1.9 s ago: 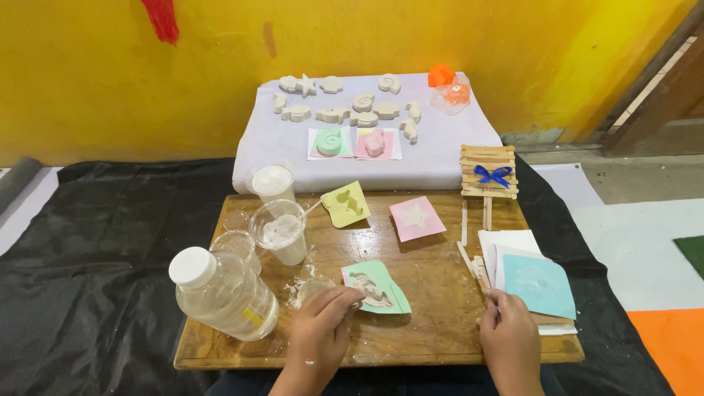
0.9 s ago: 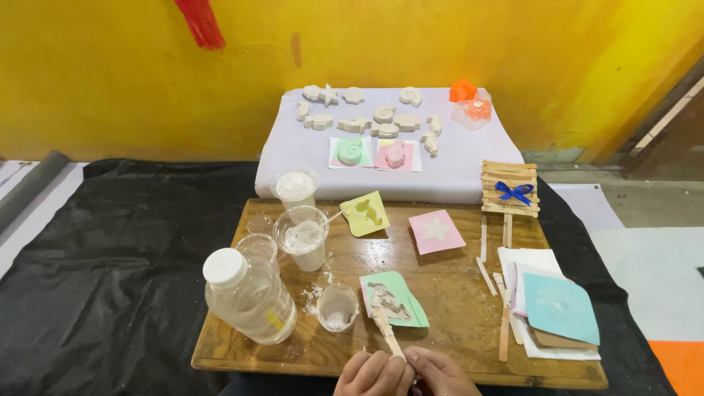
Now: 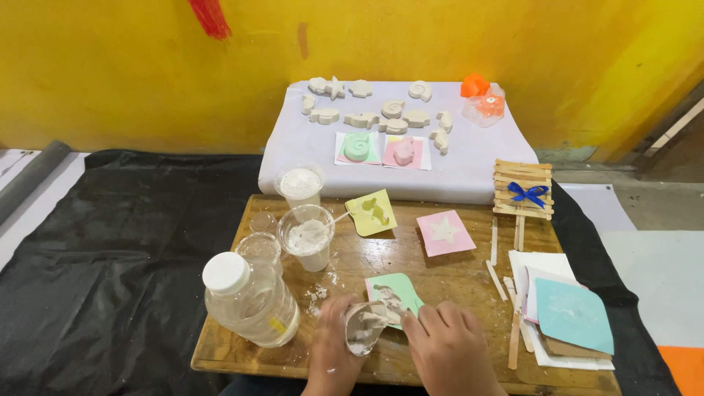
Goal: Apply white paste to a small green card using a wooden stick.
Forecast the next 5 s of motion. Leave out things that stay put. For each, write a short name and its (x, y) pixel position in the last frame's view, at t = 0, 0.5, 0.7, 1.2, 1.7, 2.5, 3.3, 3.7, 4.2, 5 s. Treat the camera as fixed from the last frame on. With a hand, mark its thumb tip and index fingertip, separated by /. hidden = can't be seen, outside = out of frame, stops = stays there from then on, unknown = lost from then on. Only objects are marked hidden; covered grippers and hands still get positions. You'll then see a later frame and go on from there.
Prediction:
small clear plastic cup of paste: (364, 327) (355, 343) (363, 351) (369, 355) (381, 354) (341, 309) stops
paste-coated wooden stick: (394, 309) (365, 332) (371, 335) (386, 344) (396, 365) (414, 314) (411, 312) (414, 311) (413, 315) (416, 317)
left hand: (373, 331)/(357, 299) (351, 323)/(364, 318) (372, 348)/(363, 319) (363, 341)/(352, 318) (368, 338)/(363, 318) (367, 322)/(316, 290) (391, 324)/(393, 317) (388, 313)/(390, 317) (381, 316)/(389, 316) (384, 320)/(391, 321)
right hand: (416, 327)/(410, 322) (373, 331)/(369, 334) (398, 350)/(391, 348) (392, 350)/(405, 369) (399, 376)/(391, 373) (436, 335)/(427, 320) (430, 335)/(425, 312) (425, 336)/(422, 315) (432, 345)/(424, 320) (446, 331)/(429, 319)

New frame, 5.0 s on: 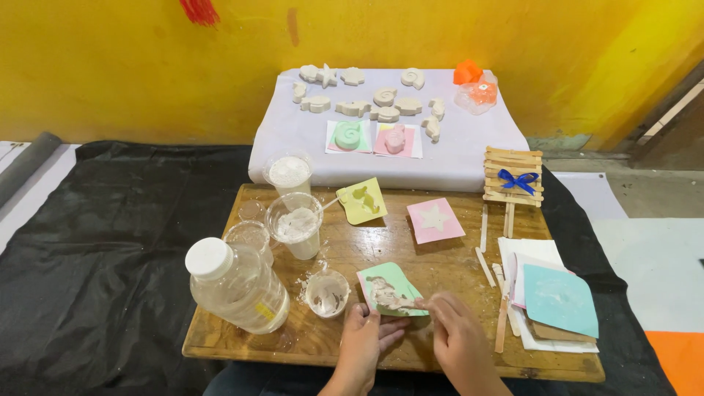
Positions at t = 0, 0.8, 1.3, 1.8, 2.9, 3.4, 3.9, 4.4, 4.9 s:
small clear plastic cup of paste: (327, 295) (327, 295) (327, 295) (327, 295) (360, 328) (362, 330) (363, 328) (366, 324) (378, 314)
paste-coated wooden stick: (405, 304) (405, 294) (416, 283) (422, 290) (371, 317) (371, 313) (374, 320) (385, 309) (394, 325)
left hand: (374, 307)/(381, 308) (375, 308)/(380, 309) (378, 314)/(384, 313) (354, 330)/(297, 305) (372, 320)/(349, 291) (370, 313)/(344, 294) (365, 312)/(347, 299) (358, 310)/(349, 297) (357, 306)/(356, 289)
right hand: (434, 317)/(418, 305) (439, 309)/(420, 297) (446, 302)/(433, 290) (448, 303)/(431, 301) (373, 331)/(388, 337) (378, 325)/(388, 322) (389, 336)/(394, 338) (406, 336)/(399, 345) (402, 331)/(395, 334)

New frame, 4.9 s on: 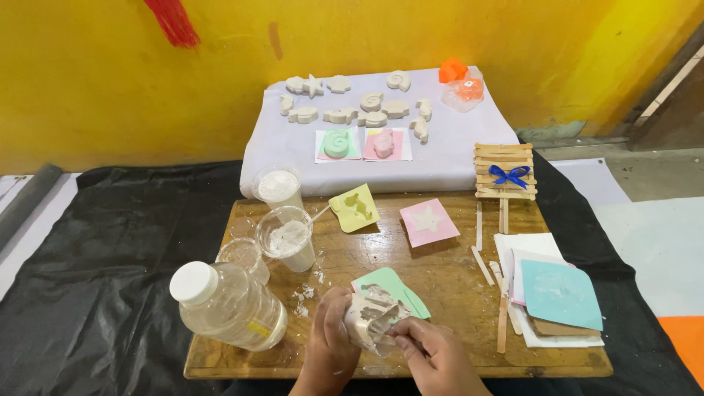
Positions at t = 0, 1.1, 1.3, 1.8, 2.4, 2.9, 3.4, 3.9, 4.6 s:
small clear plastic cup of paste: (371, 322) (363, 333) (365, 337) (366, 343) (364, 338) (364, 336) (363, 332) (354, 320) (328, 321)
paste-coated wooden stick: (388, 332) (369, 318) (371, 313) (380, 320) (374, 317) (371, 325) (365, 337) (378, 332) (402, 297)
left hand: (348, 316)/(347, 299) (371, 322)/(341, 304) (370, 325)/(340, 309) (365, 326)/(338, 317) (369, 325)/(341, 313) (357, 324)/(338, 308) (353, 330)/(331, 309) (367, 326)/(327, 297) (402, 334)/(396, 305)
right hand: (397, 338)/(390, 341) (396, 331)/(375, 326) (393, 326)/(384, 332) (401, 323)/(394, 332) (385, 338)/(379, 335) (400, 329)/(388, 337) (398, 354)/(379, 343) (398, 339)/(391, 327) (425, 305)/(421, 307)

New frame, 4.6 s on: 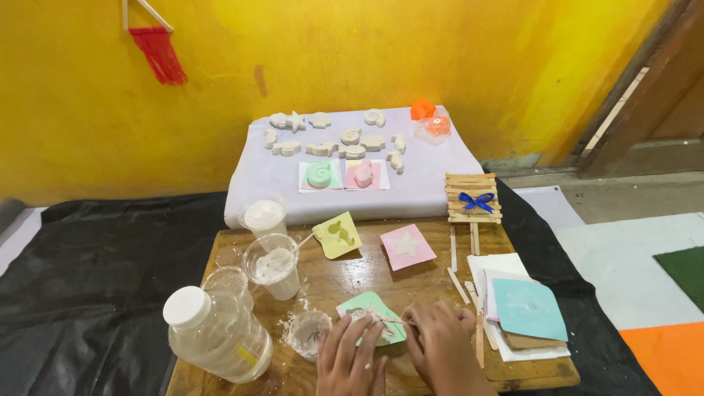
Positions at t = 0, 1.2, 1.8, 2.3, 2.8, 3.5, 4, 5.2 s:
paste-coated wooden stick: (385, 319) (343, 285) (354, 283) (353, 287) (348, 288) (349, 299) (355, 309) (316, 309)
brown wooden craft stick: (480, 340) (482, 314) (377, 306) (375, 318) (380, 313) (385, 305) (373, 320) (381, 324)
left hand: (386, 355)/(380, 327) (348, 282)/(333, 268) (358, 286)/(350, 304) (356, 288)/(353, 303) (351, 284)/(340, 266) (346, 295)/(344, 306) (354, 311)/(358, 312) (319, 315)/(325, 306)
right hand: (406, 326)/(403, 329) (493, 348)/(488, 326) (404, 303)/(394, 310) (408, 315)/(398, 321) (409, 313)/(399, 314) (407, 328)/(398, 318) (383, 360)/(376, 325) (390, 328)/(399, 335)

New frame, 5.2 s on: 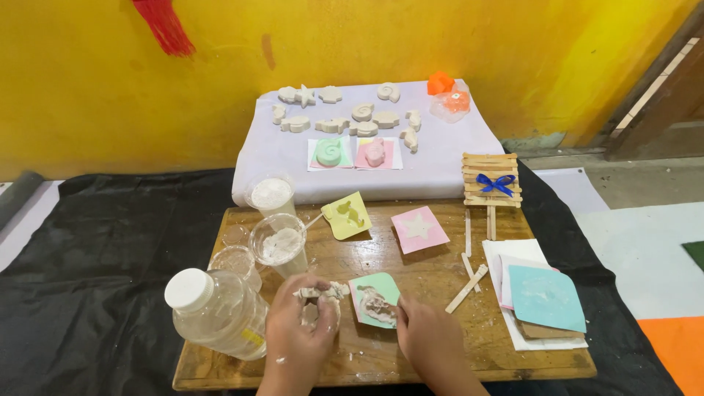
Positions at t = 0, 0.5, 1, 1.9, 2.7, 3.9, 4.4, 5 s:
paste-coated wooden stick: (322, 291) (320, 321) (329, 331) stops
brown wooden craft stick: (388, 309) (391, 301) (391, 302) (381, 291) (388, 294) (405, 312) stops
left hand: (325, 300)/(330, 290) (315, 330)/(316, 303) (390, 361)/(389, 342) (373, 322)/(378, 319) (382, 325)/(388, 320) (383, 330)/(395, 332) (383, 327)/(397, 332) (386, 328)/(399, 336)
right hand: (398, 312)/(407, 319) (409, 304)/(407, 300) (398, 293)/(404, 301) (383, 281)/(393, 288) (395, 288)/(408, 299) (410, 310)/(420, 323) (409, 306)/(420, 318) (416, 307)/(426, 320)

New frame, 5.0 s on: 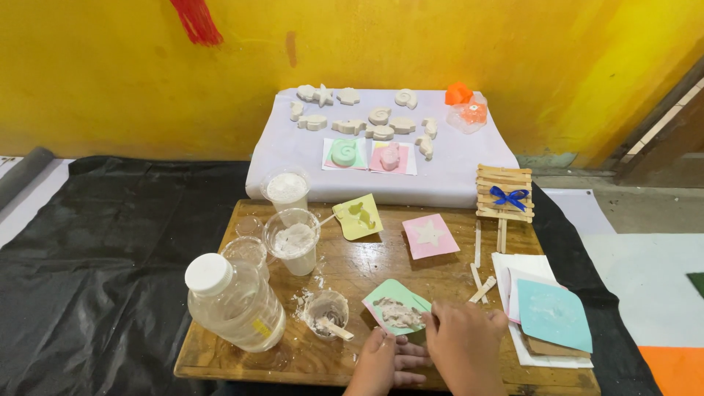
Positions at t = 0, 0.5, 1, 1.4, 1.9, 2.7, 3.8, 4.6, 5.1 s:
right hand: (426, 314)/(435, 328) (413, 313)/(421, 325) (415, 311)/(423, 325) (417, 306)/(428, 323) (410, 310)/(422, 325) (427, 331)/(430, 332) (429, 335)/(434, 340) (440, 316)/(451, 325) (431, 315)/(446, 326)

